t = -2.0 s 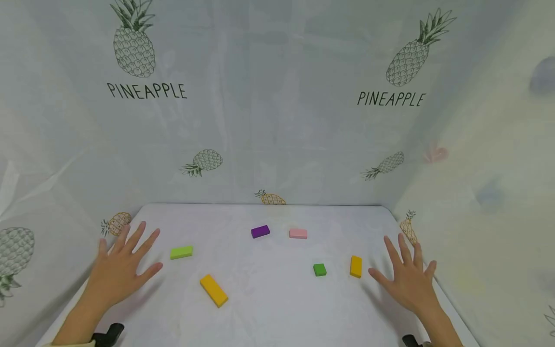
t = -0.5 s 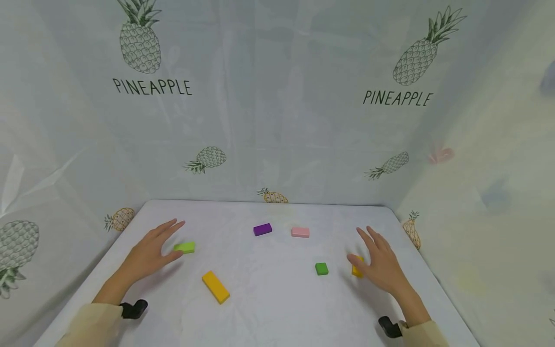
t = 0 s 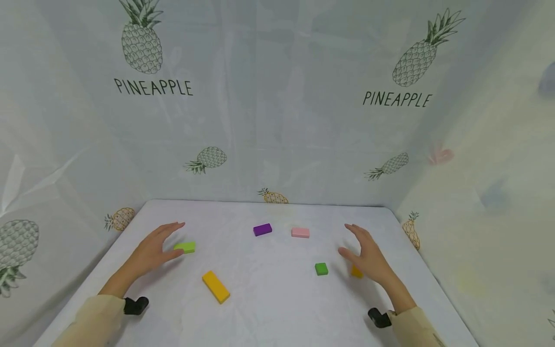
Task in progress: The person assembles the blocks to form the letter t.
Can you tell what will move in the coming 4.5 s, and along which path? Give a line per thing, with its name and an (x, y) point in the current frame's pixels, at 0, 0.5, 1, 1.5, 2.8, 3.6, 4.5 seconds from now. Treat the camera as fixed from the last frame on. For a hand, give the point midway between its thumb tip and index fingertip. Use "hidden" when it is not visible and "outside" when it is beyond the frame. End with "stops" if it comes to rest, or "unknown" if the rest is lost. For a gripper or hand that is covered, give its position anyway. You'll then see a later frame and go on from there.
left hand: (180, 241) (183, 243) (184, 244) (184, 248) (183, 253) stops
right hand: (346, 240) (334, 235) (326, 231) (320, 228) (312, 225) (309, 225) (305, 226)

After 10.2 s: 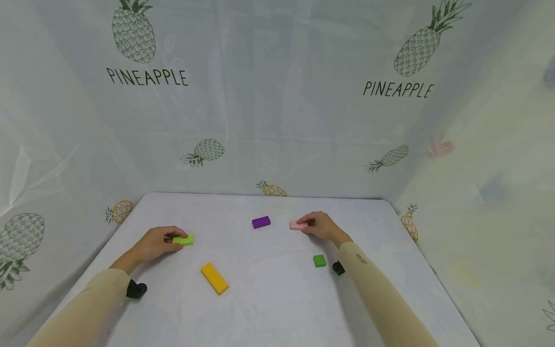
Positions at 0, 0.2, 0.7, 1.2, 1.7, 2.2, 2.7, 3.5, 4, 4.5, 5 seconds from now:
lime green block: (183, 240) (183, 240) (186, 240) (197, 237) (210, 237) (223, 238) (234, 239) (255, 240) (261, 244) (263, 246) (265, 248)
left hand: (182, 246) (183, 246) (185, 245) (196, 242) (210, 243) (223, 244) (236, 245) (257, 246) (263, 248) (266, 252) (268, 252)

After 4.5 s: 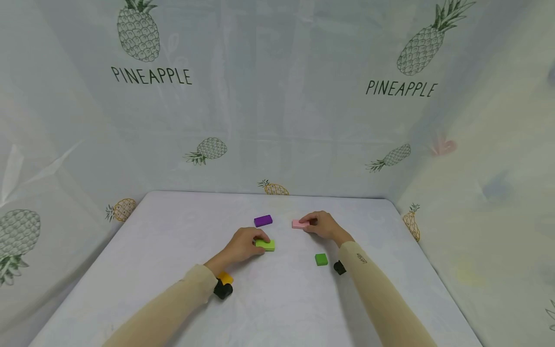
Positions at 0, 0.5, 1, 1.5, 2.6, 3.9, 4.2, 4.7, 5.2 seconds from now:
pink block: (301, 224) (300, 224) (300, 224) (301, 224) (300, 223) (300, 226) (299, 228) (298, 233) (296, 239)
right hand: (304, 228) (304, 228) (304, 227) (304, 228) (304, 228) (304, 230) (303, 232) (303, 237) (300, 243)

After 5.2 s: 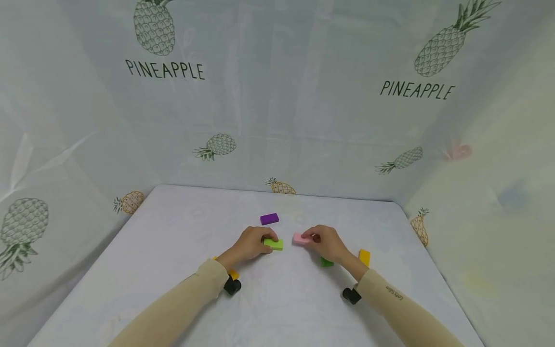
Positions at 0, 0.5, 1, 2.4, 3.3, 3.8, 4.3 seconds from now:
pink block: (302, 239) (299, 242) (297, 245) (293, 245) stops
right hand: (306, 243) (303, 246) (300, 249) (294, 250) stops

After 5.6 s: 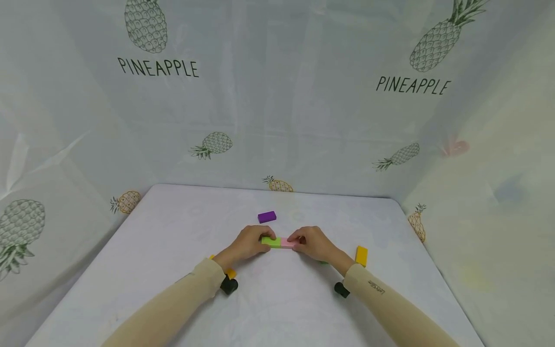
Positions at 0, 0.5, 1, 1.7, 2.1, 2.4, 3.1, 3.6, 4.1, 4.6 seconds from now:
left hand: (274, 247) (274, 247) (274, 248) (272, 238) (267, 223) (267, 218) (268, 218) (267, 219) (268, 222) (267, 224)

